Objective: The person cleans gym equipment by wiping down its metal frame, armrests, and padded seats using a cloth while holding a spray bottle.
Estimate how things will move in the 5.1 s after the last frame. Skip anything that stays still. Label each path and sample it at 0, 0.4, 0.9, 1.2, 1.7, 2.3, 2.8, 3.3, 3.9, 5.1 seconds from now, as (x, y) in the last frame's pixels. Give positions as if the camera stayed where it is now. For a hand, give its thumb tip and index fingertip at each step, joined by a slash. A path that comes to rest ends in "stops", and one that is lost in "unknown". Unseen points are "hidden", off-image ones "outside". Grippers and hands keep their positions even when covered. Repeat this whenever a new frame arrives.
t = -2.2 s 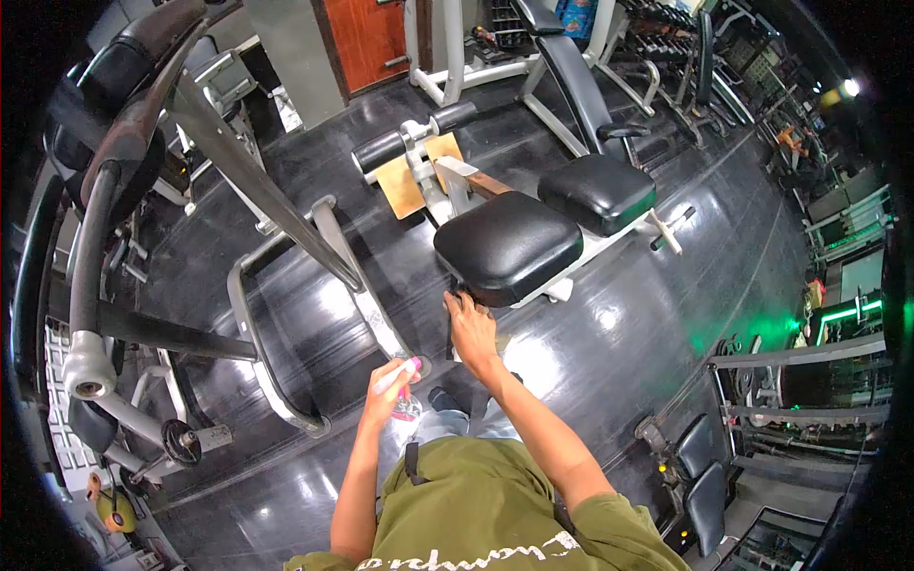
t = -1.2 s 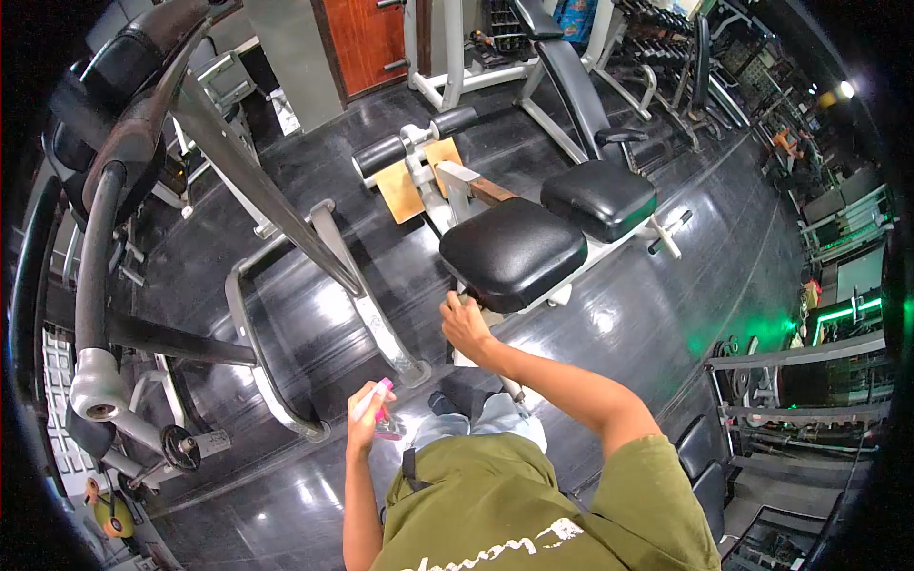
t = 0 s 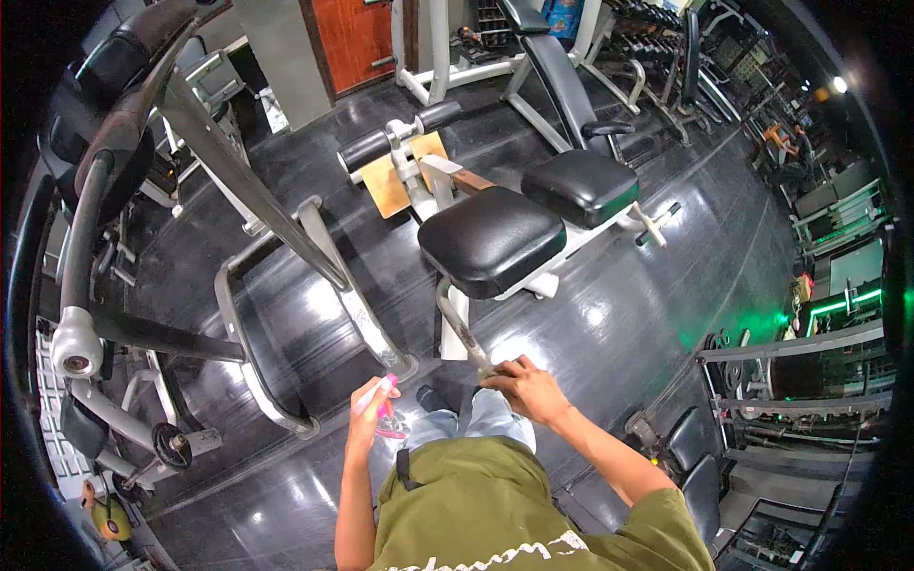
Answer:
clear spray bottle with pink nozzle: (387, 408) (391, 412) (410, 413) (409, 409) (407, 417) (424, 406) (448, 353) (455, 331) (459, 308) (458, 307)
khaki cleaning cloth: (498, 375) (480, 338) (516, 384) (484, 376) (513, 401) (526, 407) (525, 364) (543, 347) (514, 304) (525, 296)
left hand: (385, 379)/(394, 392) (391, 384)/(400, 392) (417, 384)/(422, 393) (415, 382)/(421, 391) (411, 392)/(415, 404) (433, 382)/(435, 389) (478, 335)/(466, 337) (500, 311)/(484, 312) (480, 281)/(481, 291) (478, 273)/(482, 286)
right hand: (506, 390)/(491, 380) (475, 325)/(469, 312) (505, 374)/(499, 362) (481, 376)/(476, 365) (510, 368)/(505, 356) (529, 385)/(518, 378) (539, 333)/(529, 323) (555, 324)/(550, 313) (508, 297)/(517, 292) (519, 297)/(528, 282)

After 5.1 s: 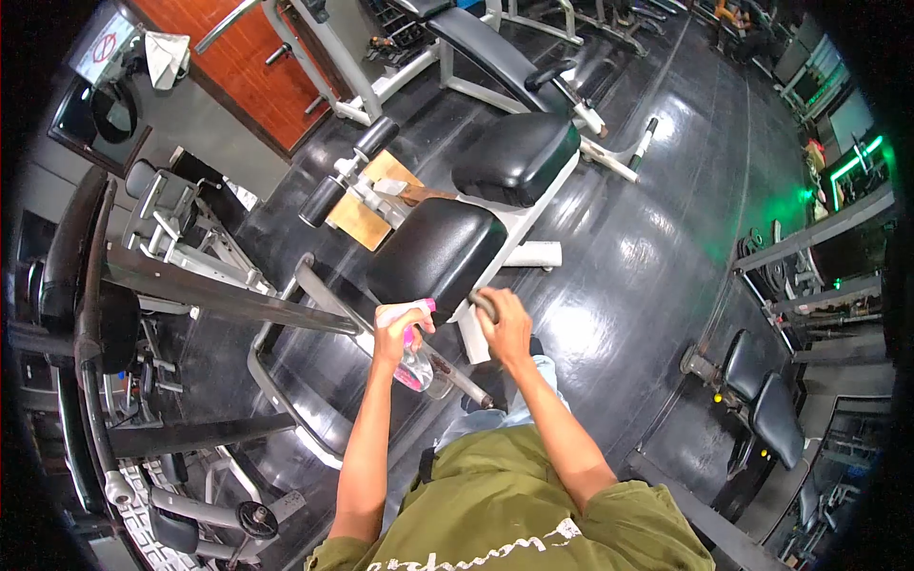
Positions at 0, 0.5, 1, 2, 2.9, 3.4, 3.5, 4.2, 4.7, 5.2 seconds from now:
clear spray bottle with pink nozzle: (410, 347) (423, 350) (484, 289) (521, 248) (522, 240) (518, 244) (516, 244) (482, 275) stops
khaki cleaning cloth: (484, 305) (493, 294) (514, 260) (568, 194) (575, 193) (554, 218) (544, 239) (523, 277) (524, 276) (510, 206)
left hand: (417, 307)/(429, 316) (423, 312)/(430, 311) (487, 257)/(490, 263) (520, 214)/(518, 232) (512, 205)/(512, 226) (512, 205)/(512, 225) (512, 205)/(513, 224) (467, 228)/(474, 241) (476, 227)/(482, 242) (471, 225)/(481, 238)
right hand: (479, 308)/(482, 290) (489, 296)/(487, 277) (509, 265)/(508, 246) (560, 191)/(564, 181) (568, 184)/(572, 180) (547, 210)/(549, 209) (537, 232)/(539, 229) (514, 269)/(520, 266) (515, 274)/(517, 266) (509, 227)/(507, 225)

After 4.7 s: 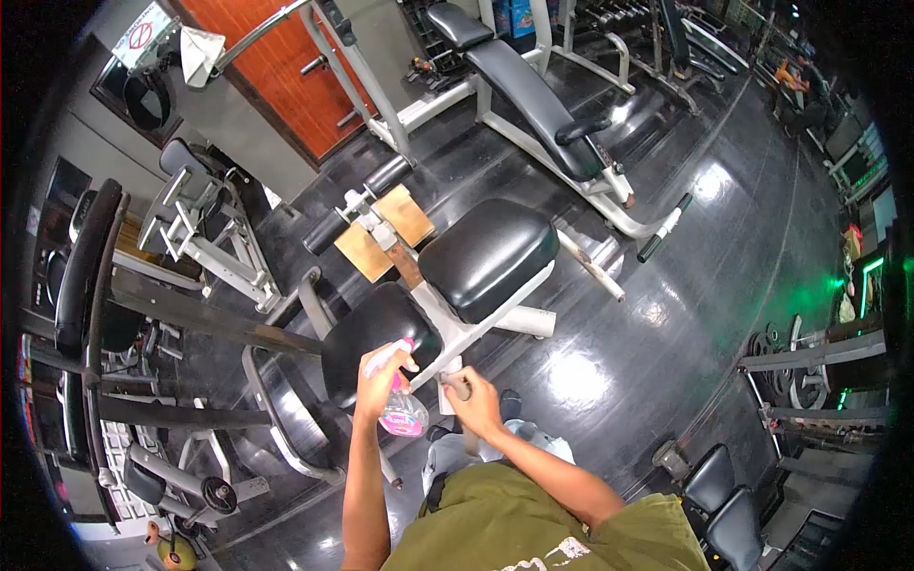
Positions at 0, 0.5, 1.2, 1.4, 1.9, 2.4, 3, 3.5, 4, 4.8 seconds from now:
clear spray bottle with pink nozzle: (398, 393) (396, 396) (393, 397) (393, 395) (395, 397) (420, 390) (526, 428) (595, 387) (588, 292) (567, 260)
khaki cleaning cloth: (458, 385) (461, 314) (464, 326) (462, 323) (480, 357) (517, 337) (595, 326) (647, 287) (623, 233) (548, 233)
left hand: (404, 343)/(412, 356) (396, 344)/(409, 353) (399, 352)/(413, 355) (401, 351)/(415, 354) (404, 351)/(416, 357) (419, 359)/(422, 367) (517, 397)/(518, 400) (591, 344)/(591, 351) (568, 246)/(571, 266) (553, 230)/(555, 239)
right hand: (450, 383)/(455, 374) (455, 336)/(453, 332) (465, 337)/(468, 336) (466, 335)/(467, 331) (485, 362)/(479, 354) (504, 335)/(491, 312) (582, 312)/(566, 297) (637, 259)/(621, 258) (611, 220)/(601, 222) (551, 236)/(540, 230)

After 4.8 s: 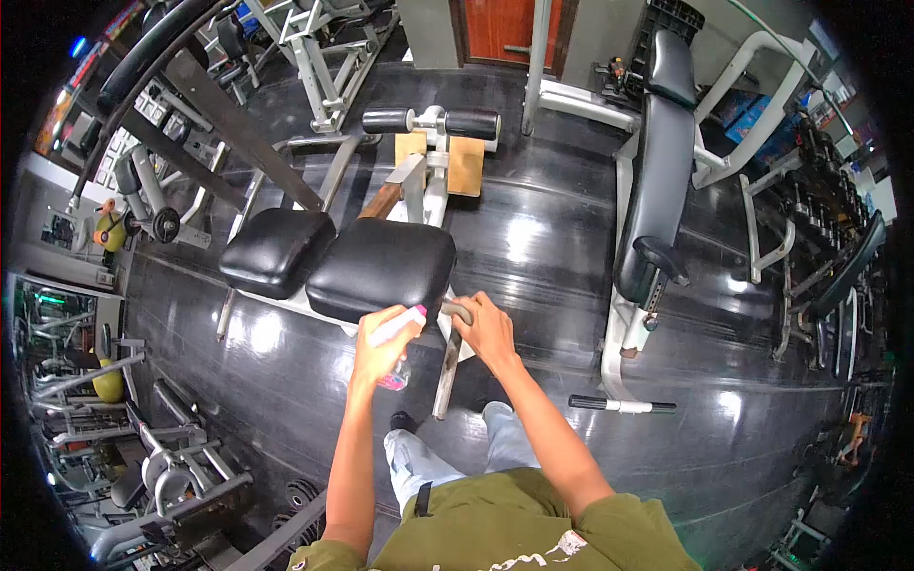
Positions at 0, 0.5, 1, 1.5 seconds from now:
khaki cleaning cloth: (457, 310) (465, 296) (464, 317) (467, 345)
left hand: (417, 320)/(416, 326) (396, 303)/(406, 318) stops
right hand: (454, 315)/(456, 301) (463, 292)/(461, 280) (461, 321)/(457, 305) (461, 350)/(457, 334)

